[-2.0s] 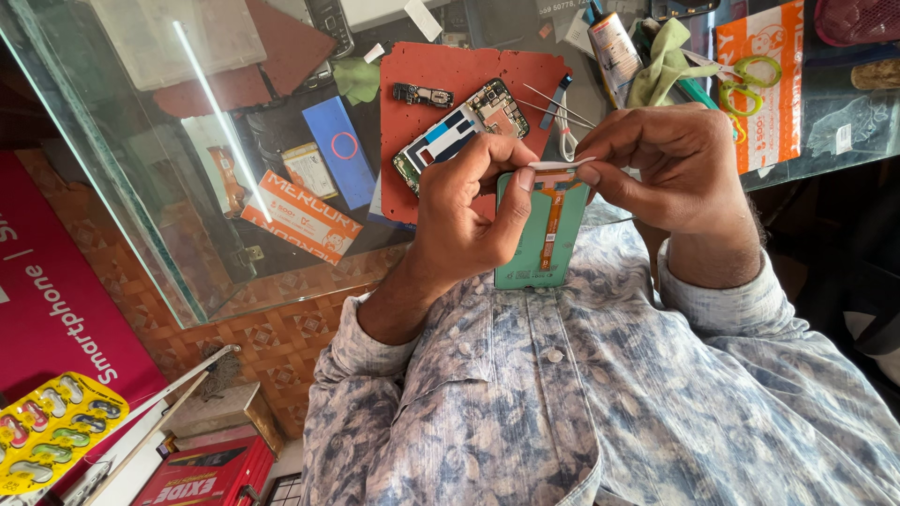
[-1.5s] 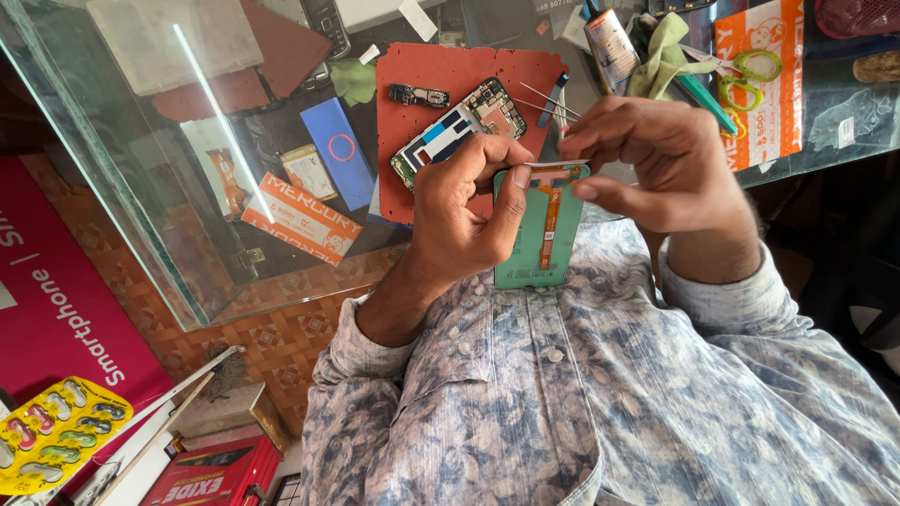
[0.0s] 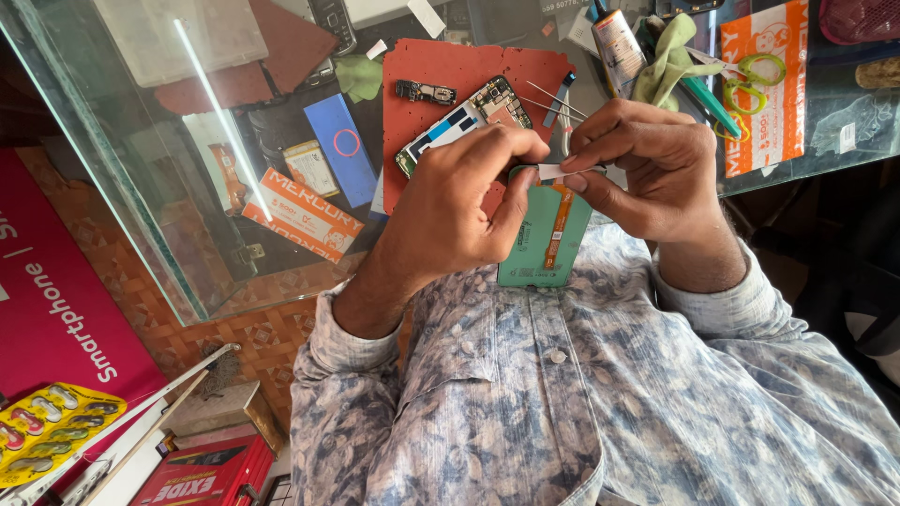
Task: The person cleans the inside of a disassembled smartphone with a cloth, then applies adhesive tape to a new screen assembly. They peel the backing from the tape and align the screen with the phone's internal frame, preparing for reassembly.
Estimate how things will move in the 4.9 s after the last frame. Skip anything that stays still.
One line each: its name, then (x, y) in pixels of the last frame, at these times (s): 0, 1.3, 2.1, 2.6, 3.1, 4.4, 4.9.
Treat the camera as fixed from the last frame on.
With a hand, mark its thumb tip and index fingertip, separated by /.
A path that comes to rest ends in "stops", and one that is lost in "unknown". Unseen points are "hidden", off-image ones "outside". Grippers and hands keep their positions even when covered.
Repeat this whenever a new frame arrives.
white adhesive tape strip: (560, 171) (557, 180) (560, 190) (555, 193) (557, 188) (553, 234) (567, 216)
left hand: (529, 173)/(536, 151) (516, 199)/(528, 160) (545, 180)/(561, 177) (538, 182)/(553, 183) (545, 218)/(551, 191) (538, 238)/(557, 208) (544, 228)/(518, 188)
right hand: (568, 181)/(573, 165) (562, 186)/(566, 174) (564, 195)/(567, 186) (581, 209)/(566, 192) (587, 234)/(577, 219) (615, 231)/(596, 200) (592, 223)/(607, 210)

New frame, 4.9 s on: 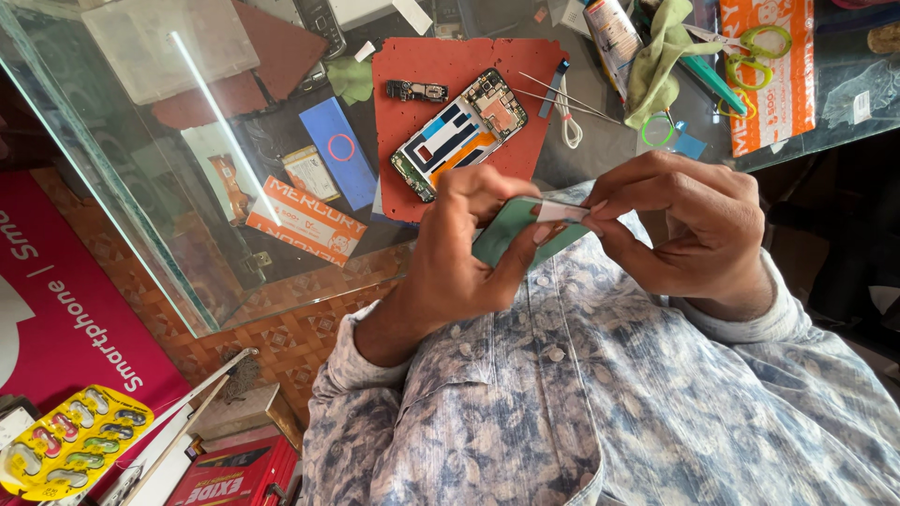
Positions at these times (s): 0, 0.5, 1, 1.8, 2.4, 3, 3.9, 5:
green-backed phone screen assembly: (530, 233) (526, 219) (527, 219) (549, 225) (555, 232) (551, 235) (542, 249) (543, 227)
white adhesive tape strip: (561, 212) (556, 201) (552, 203) (567, 225) (567, 232) (569, 241) (565, 235) (564, 209)
left hand: (537, 227)/(508, 186) (539, 204)/(523, 197) (536, 203)/(522, 199) (546, 228)/(527, 222) (556, 237)/(537, 231) (559, 243)/(543, 236) (559, 245)/(544, 236) (537, 216)/(518, 208)
right hand: (588, 217)/(602, 204) (582, 216)/(597, 204) (585, 215)/(576, 206) (587, 232)/(601, 231) (585, 236)/(588, 231) (584, 244)/(578, 236) (591, 237)/(571, 229) (572, 224)/(579, 203)

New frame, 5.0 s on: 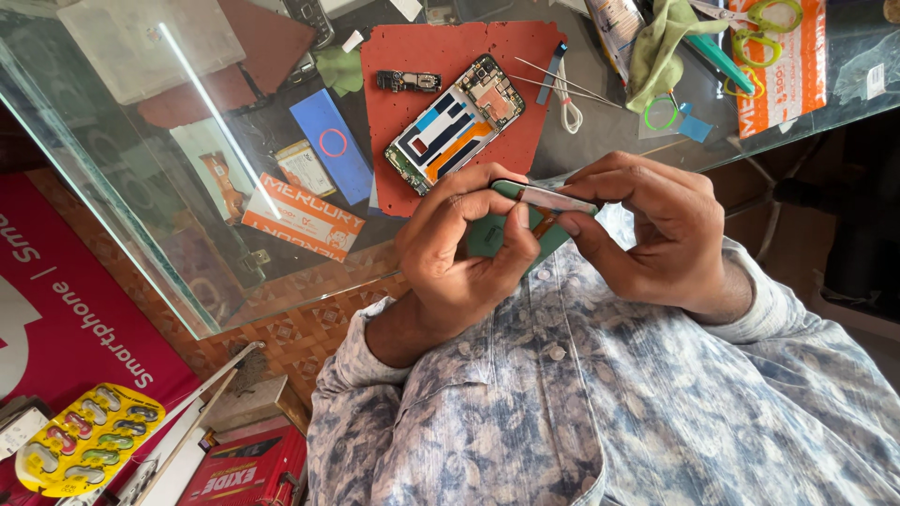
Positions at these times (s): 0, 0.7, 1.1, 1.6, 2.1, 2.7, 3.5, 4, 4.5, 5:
green-backed phone screen assembly: (536, 219) (541, 220) (548, 226) (562, 247) (551, 240) (561, 249) (557, 244) (557, 236) (567, 237) (565, 232)
white adhesive tape strip: (557, 200) (562, 209) (561, 222) (566, 229) (571, 235) (593, 245) hidden hidden hidden hidden
left hand: (529, 209)/(508, 201) (541, 227)/(540, 203) (537, 235)/(534, 214) (538, 257)/(546, 227) (559, 249)/(560, 222) (558, 263)/(571, 233) (570, 263)/(555, 229) (562, 256)/(553, 220) (556, 261)/(549, 221) (566, 262)/(551, 220)
right hand: (566, 215)/(572, 193) (575, 206)/(586, 190) (624, 208)/(594, 200) (614, 219)/(599, 212) (593, 235)/(605, 225) (560, 270)/(618, 243) (577, 249)/(608, 250) (571, 287)/(587, 274) (561, 270)/(620, 273) (583, 254)/(591, 255)

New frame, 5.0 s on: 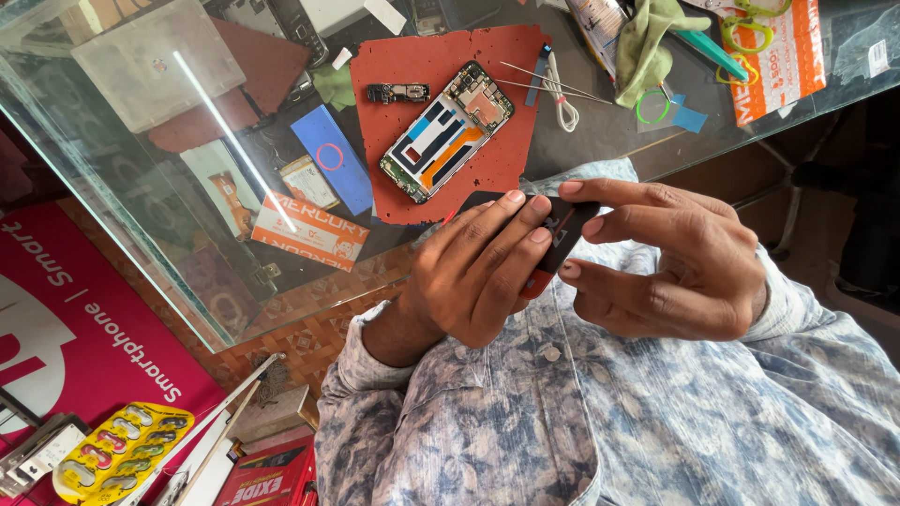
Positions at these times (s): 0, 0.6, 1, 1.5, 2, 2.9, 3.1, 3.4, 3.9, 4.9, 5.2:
green-backed phone screen assembly: (548, 236) (553, 231) (538, 237) (536, 241) (551, 260) (543, 243) (542, 243) (552, 240) (539, 249) (561, 253) (532, 233)
white adhesive tape strip: hidden hidden (558, 219) (560, 216) hidden hidden hidden (570, 233) (560, 219) (546, 192) (541, 184)
left hand: (552, 266)/(534, 225) (528, 239)/(531, 214) (535, 234)/(529, 209) (536, 219)/(527, 219) (553, 257)/(549, 235) (562, 258)/(553, 233) (555, 258)/(551, 229) (545, 248)/(540, 227) (534, 233)/(534, 216) (568, 265)/(553, 234) (513, 210)/(530, 177)
right hand: (569, 257)/(574, 259) (606, 207)/(611, 193) (583, 222)/(592, 189) (573, 214)/(583, 208) (565, 246)/(591, 248) (562, 262)/(585, 257) (559, 264)/(578, 267) (610, 229)/(609, 175) (586, 226)/(587, 203) (570, 239)/(603, 241) (575, 189)/(571, 166)

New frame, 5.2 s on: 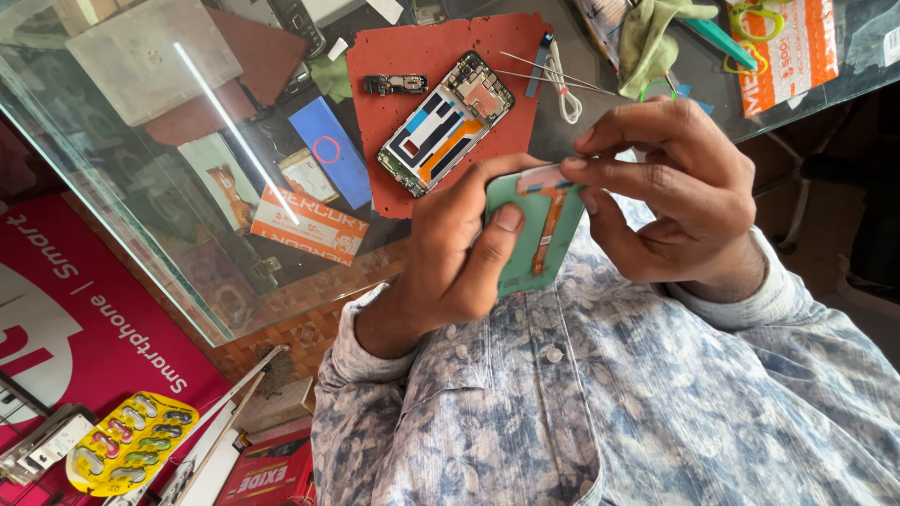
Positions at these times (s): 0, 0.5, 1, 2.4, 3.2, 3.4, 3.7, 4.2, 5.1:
green-backed phone screen assembly: (534, 229) (530, 224) (528, 223) (525, 219) (526, 219) (527, 217) (530, 220) (530, 235) (587, 253)
white adhesive tape strip: (544, 179) (538, 157) (533, 152) (534, 143) (533, 144) (533, 138) (533, 132) (539, 172) hidden
left hand: (515, 206)/(533, 171) (517, 182)/(524, 131) (514, 177)/(528, 134) (519, 168)/(529, 120) (528, 166)/(530, 119) (527, 161)/(530, 116) (524, 150)/(534, 108) (507, 184)/(526, 155) (573, 266)/(574, 249)
right hand: (580, 183)/(575, 160) (546, 222)/(544, 152) (541, 180)/(546, 148) (539, 173)/(556, 147) (541, 164)/(558, 147) (560, 150)/(555, 139) (572, 143)/(560, 130) (562, 199)/(550, 194) (612, 262)/(604, 248)

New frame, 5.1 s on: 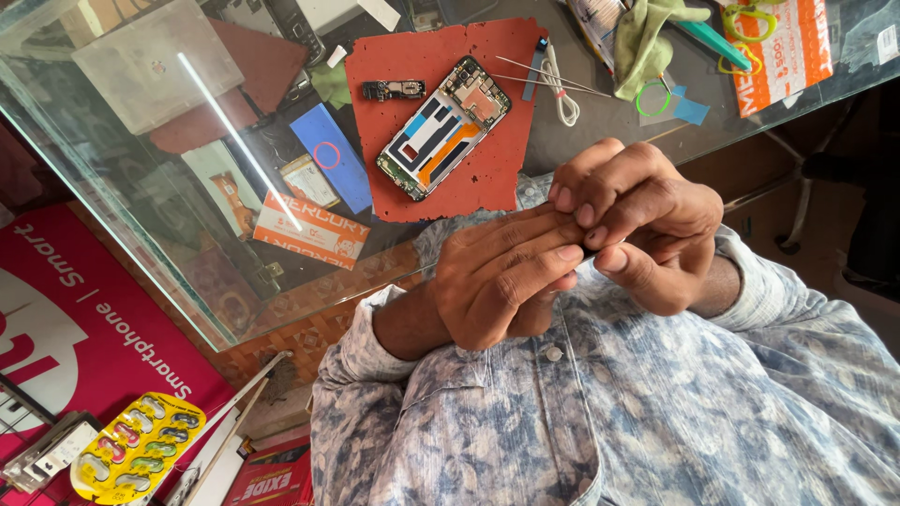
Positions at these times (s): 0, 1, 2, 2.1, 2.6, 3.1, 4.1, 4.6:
green-backed phone screen assembly: (581, 252) (538, 209) (499, 208) (501, 210) (500, 210) (555, 182) outside hidden
white adhesive tape strip: hidden hidden hidden hidden (521, 189) (556, 167) hidden hidden
disassembled smartphone frame: (443, 128) (443, 128) (443, 128) (443, 128) (443, 128) (443, 128) (468, 112) (468, 109)
left hand: (566, 265)/(567, 248) (548, 226)/(564, 205) (563, 240)/(568, 202) (553, 228)/(569, 200) (514, 195)/(509, 180) (525, 161)/(536, 163) (483, 158)/(424, 114) (476, 162)/(429, 107)
right hand: (606, 261)/(597, 247) (586, 229)/(592, 236) (562, 259)/(573, 255) (558, 248)/(573, 257) (589, 183)/(579, 158) (581, 169)/(589, 154) outside outside

